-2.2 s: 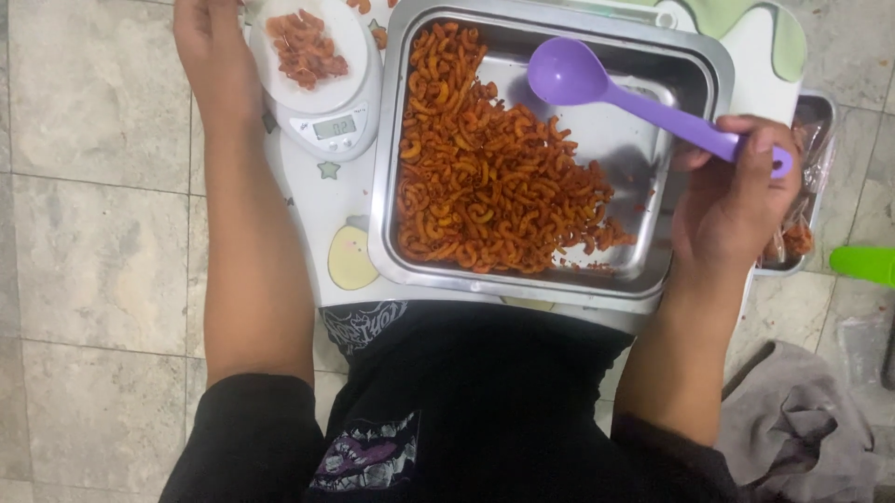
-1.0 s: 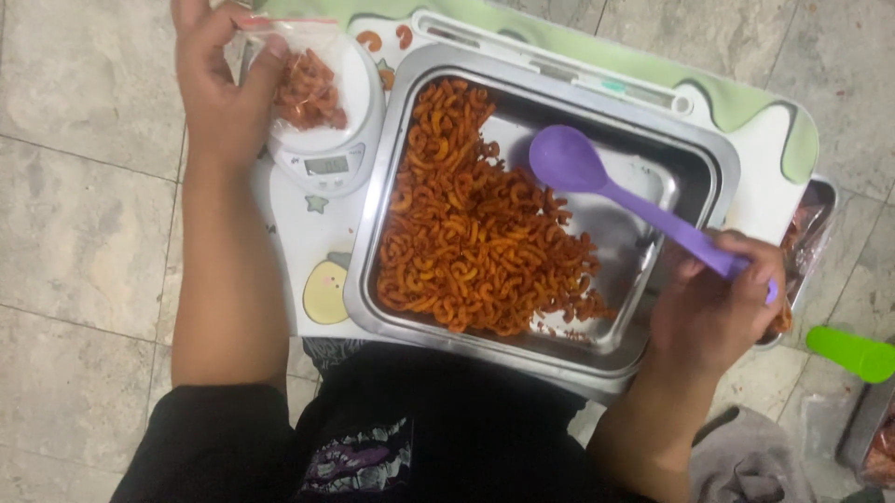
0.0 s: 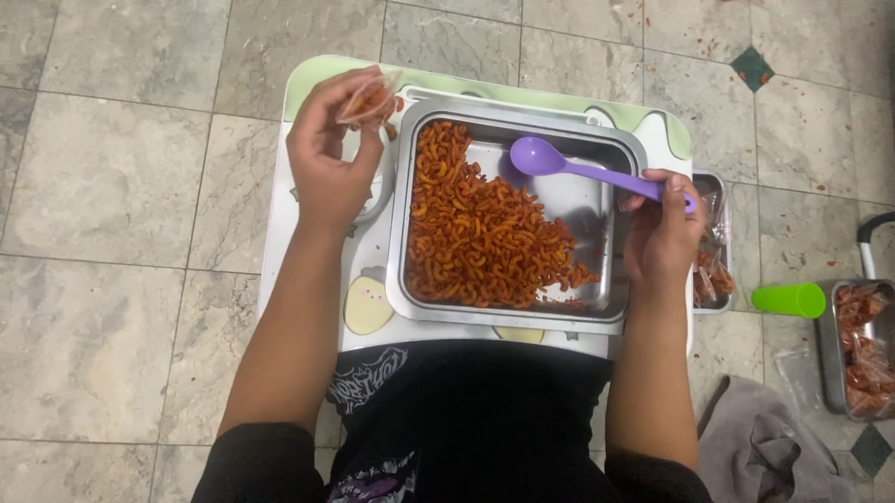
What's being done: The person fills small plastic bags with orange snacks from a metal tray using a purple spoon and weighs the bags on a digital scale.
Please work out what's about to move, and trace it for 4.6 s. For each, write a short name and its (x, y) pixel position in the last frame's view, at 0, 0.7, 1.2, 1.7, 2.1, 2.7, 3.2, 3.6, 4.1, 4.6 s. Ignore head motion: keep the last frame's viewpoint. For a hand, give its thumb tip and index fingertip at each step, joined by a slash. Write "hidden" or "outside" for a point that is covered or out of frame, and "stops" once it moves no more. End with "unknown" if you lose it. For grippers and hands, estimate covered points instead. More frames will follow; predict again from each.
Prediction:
small clear zip bag: (368, 101) (393, 121) (390, 122) (391, 131) (420, 145) (430, 169) (429, 165) (433, 173) (435, 172) (436, 181)
left hand: (374, 117)/(376, 82) (400, 122)/(400, 112) (395, 115)/(398, 103) (418, 131)/(415, 123) (437, 143)/(446, 139) (448, 164)/(448, 162) (453, 159)/(455, 150) (464, 171)/(453, 166) (466, 168)/(461, 158) (469, 174)/(461, 166)

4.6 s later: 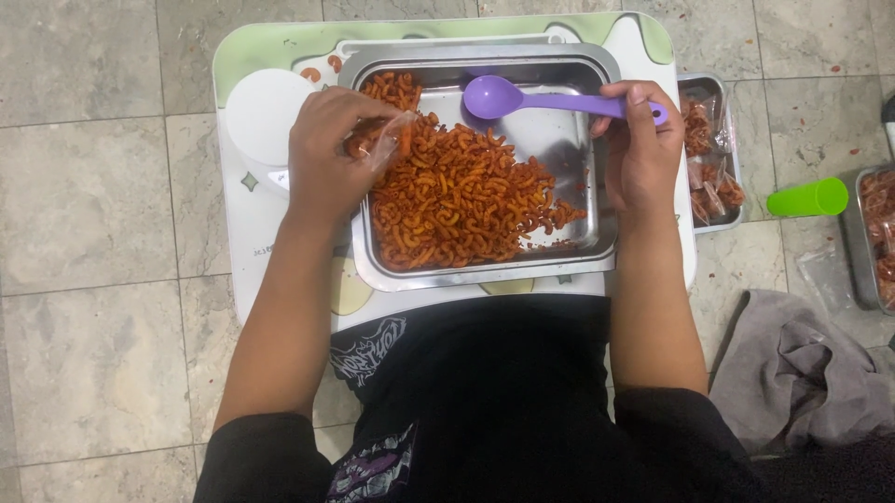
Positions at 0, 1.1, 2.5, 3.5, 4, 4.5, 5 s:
purple plastic spoon: (559, 102) (564, 105) (570, 92) (570, 88) (561, 77) (567, 86) (567, 86)
small clear zip bag: (380, 141) (326, 106) (261, 106) (300, 91) (309, 90) (354, 107) (396, 136)
left hand: (409, 126)/(400, 118) (351, 101)/(356, 81) (180, 71)/(198, 106) (257, 75)/(257, 72) (326, 90)/(319, 71) (362, 105)/(356, 84) (368, 120)/(379, 104)
right hand: (634, 87)/(605, 94) (636, 89)/(607, 95) (644, 81)/(643, 54) (650, 80)/(651, 47) (653, 80)/(675, 49) stops

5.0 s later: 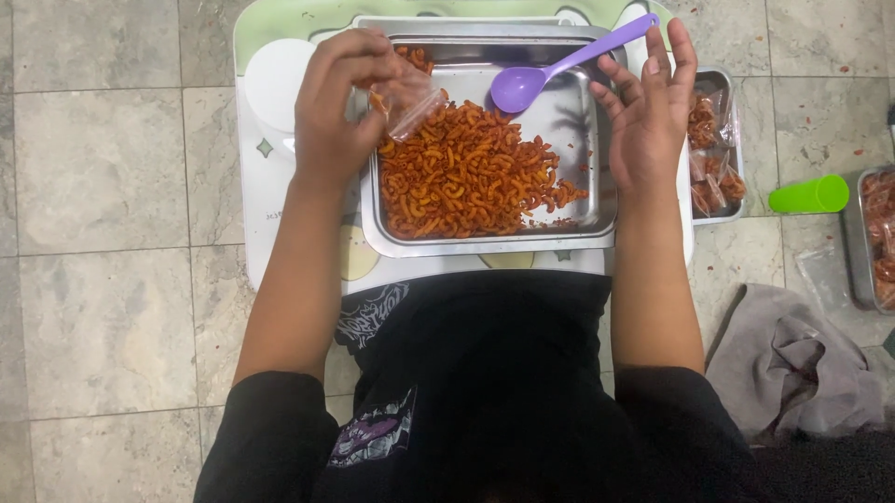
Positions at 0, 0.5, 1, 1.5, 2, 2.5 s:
small clear zip bag: (406, 102) (416, 108) (388, 81) (276, 65) stops
left hand: (379, 84)/(391, 66) (384, 100)/(402, 78) (389, 71)/(382, 56) (219, 35)/(249, 34) (203, 31)/(242, 32) (233, 34)/(250, 45)
right hand: (652, 61)/(675, 24) (655, 58)/(668, 29) (649, 59)/(657, 30) stops

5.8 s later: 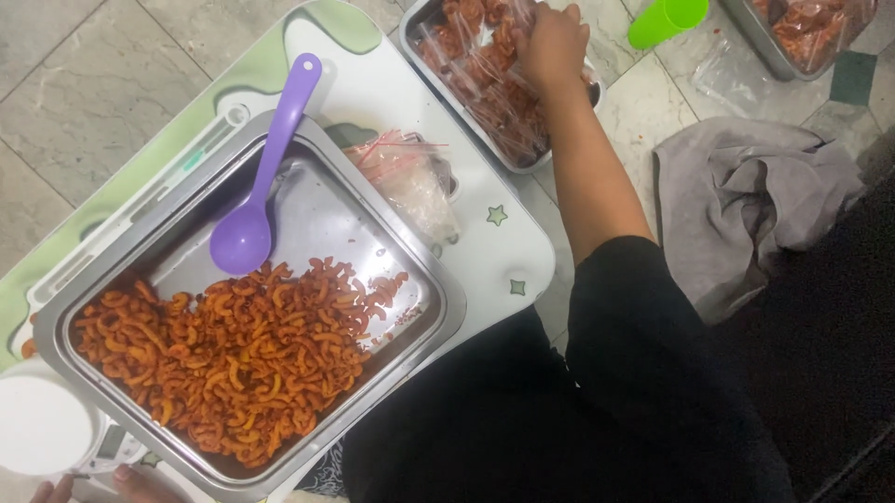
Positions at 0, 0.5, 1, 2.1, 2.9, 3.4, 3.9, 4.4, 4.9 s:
small clear zip bag: (515, 39) (518, 27) (515, 78) hidden hidden hidden hidden hidden hidden
small clear zip bag: hidden hidden hidden (409, 241) outside (169, 501) (113, 476) (21, 484) (76, 456)
right hand: (517, 27)/(532, 22) (529, 15)/(541, 27) (532, 29)/(532, 20) (441, 236)/(450, 238) outside (251, 489)/(229, 488) outside unknown

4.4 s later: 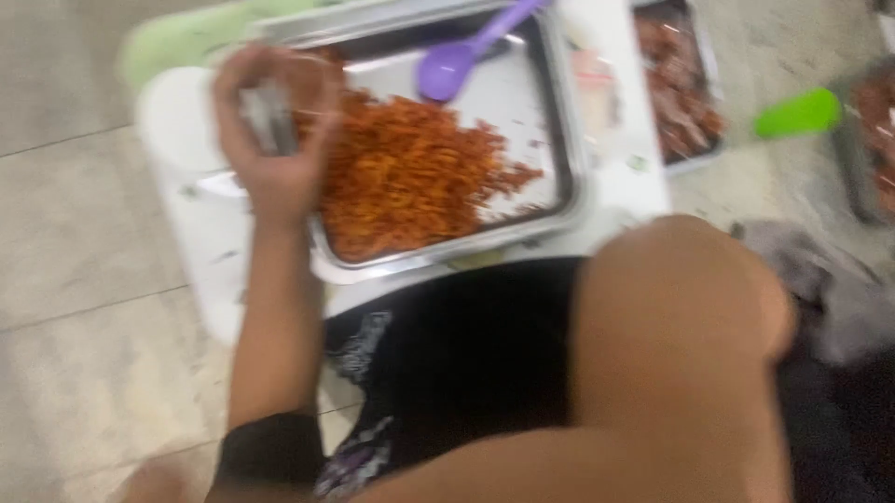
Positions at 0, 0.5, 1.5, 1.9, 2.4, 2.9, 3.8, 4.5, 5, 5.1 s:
purple plastic spoon: (489, 34) (489, 34) (489, 34) (489, 34) (527, 28) (471, 109) (490, 96) (519, 85) (514, 112) (516, 104)
small clear zip bag: (308, 88) (340, 100) (316, 95) (315, 93) (313, 92) (317, 94) (327, 101) (335, 105) (339, 113) (343, 118)
left hand: (340, 110)/(265, 51) (383, 121)/(310, 53) (352, 113)/(272, 50) (351, 111)/(279, 48) (338, 105)/(273, 50) (346, 110)/(280, 50) (360, 118)/(291, 51) (374, 124)/(301, 56) (373, 126)/(313, 60) (379, 133)/(318, 65)

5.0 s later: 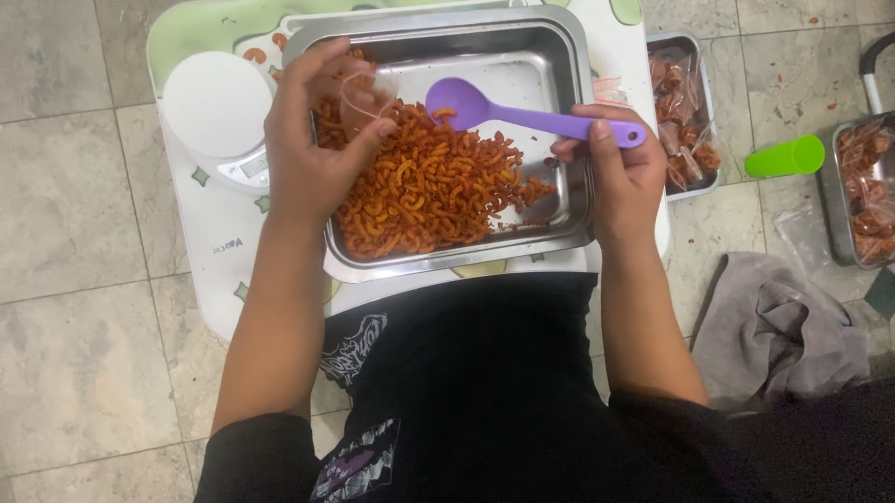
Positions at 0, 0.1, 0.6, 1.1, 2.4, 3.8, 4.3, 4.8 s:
purple plastic spoon: (531, 120) (535, 112) (511, 115) (529, 137) (520, 123) (509, 135) (534, 118) (516, 123)
small clear zip bag: (365, 102) (368, 107) (375, 109) (374, 107) (390, 117) (386, 115) (390, 124) (389, 116)
left hand: (398, 118)/(345, 46) (402, 125)/(350, 51) (412, 134)/(355, 51) (401, 122)/(372, 72) (413, 135)/(391, 89) (412, 132)/(348, 40) (426, 151)/(363, 50) (420, 140)/(363, 50)
right hand: (595, 124)/(577, 113) (609, 123)/(592, 109) (583, 166)/(570, 139) (577, 152)/(564, 140) (568, 144)/(553, 130) (559, 153)/(543, 139) (599, 163)/(583, 138) (557, 153)/(542, 136)

